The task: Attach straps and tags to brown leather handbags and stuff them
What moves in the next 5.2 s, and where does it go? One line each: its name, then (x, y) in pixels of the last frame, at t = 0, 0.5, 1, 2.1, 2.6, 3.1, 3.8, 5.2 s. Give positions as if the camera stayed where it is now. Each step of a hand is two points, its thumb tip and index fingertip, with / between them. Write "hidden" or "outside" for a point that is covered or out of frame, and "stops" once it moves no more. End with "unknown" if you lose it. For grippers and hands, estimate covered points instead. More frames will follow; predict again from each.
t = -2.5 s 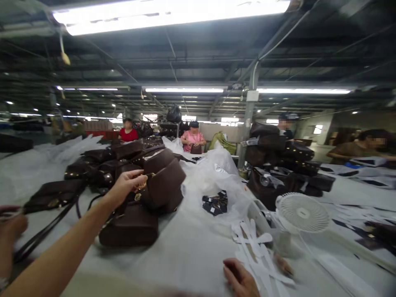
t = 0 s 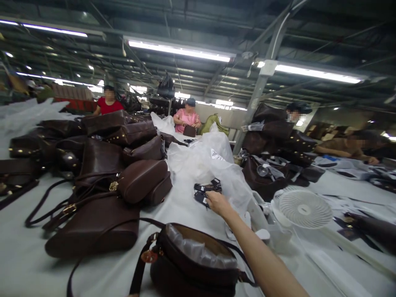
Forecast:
brown leather handbag with strap: (195, 266) (195, 266) (195, 266) (195, 266) outside outside outside (183, 289)
black hang tag with white label: (201, 198) (203, 193) (211, 205) hidden outside outside outside (169, 270)
right hand: (209, 201)/(206, 199) (212, 198)/(207, 192) (234, 229)/(215, 209) (224, 231)/(221, 206) outside outside outside (159, 229)/(162, 232)

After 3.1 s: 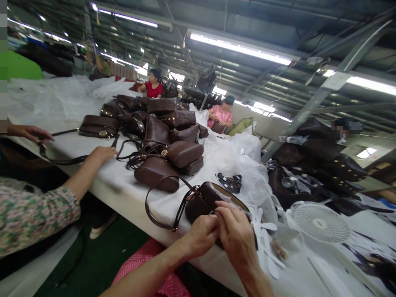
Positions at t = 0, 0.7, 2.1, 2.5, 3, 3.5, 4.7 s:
brown leather handbag with strap: (213, 208) (206, 214) (214, 215) stops
black hang tag with white label: (203, 243) (212, 220) (204, 205) (207, 207) (208, 205) stops
right hand: (218, 215)/(213, 215) (203, 198)/(201, 205) (202, 182)/(202, 185) (196, 183)/(193, 184) (196, 181)/(195, 186) (197, 181)/(197, 185) (192, 183)/(192, 188)

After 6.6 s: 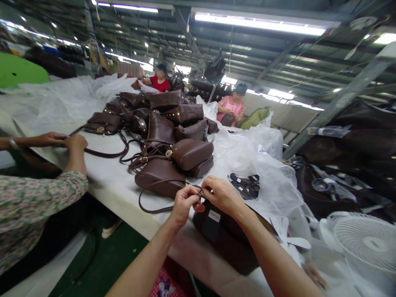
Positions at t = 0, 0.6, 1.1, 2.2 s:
brown leather handbag with strap: (228, 235) (234, 235) (234, 236) (236, 244)
left hand: (199, 197)/(198, 198) (196, 196)/(194, 193) (196, 188)/(195, 183) (194, 212)/(203, 206)
right hand: (204, 188)/(203, 192) (218, 221)/(206, 214) (209, 191)/(208, 196) (225, 214)/(223, 199)

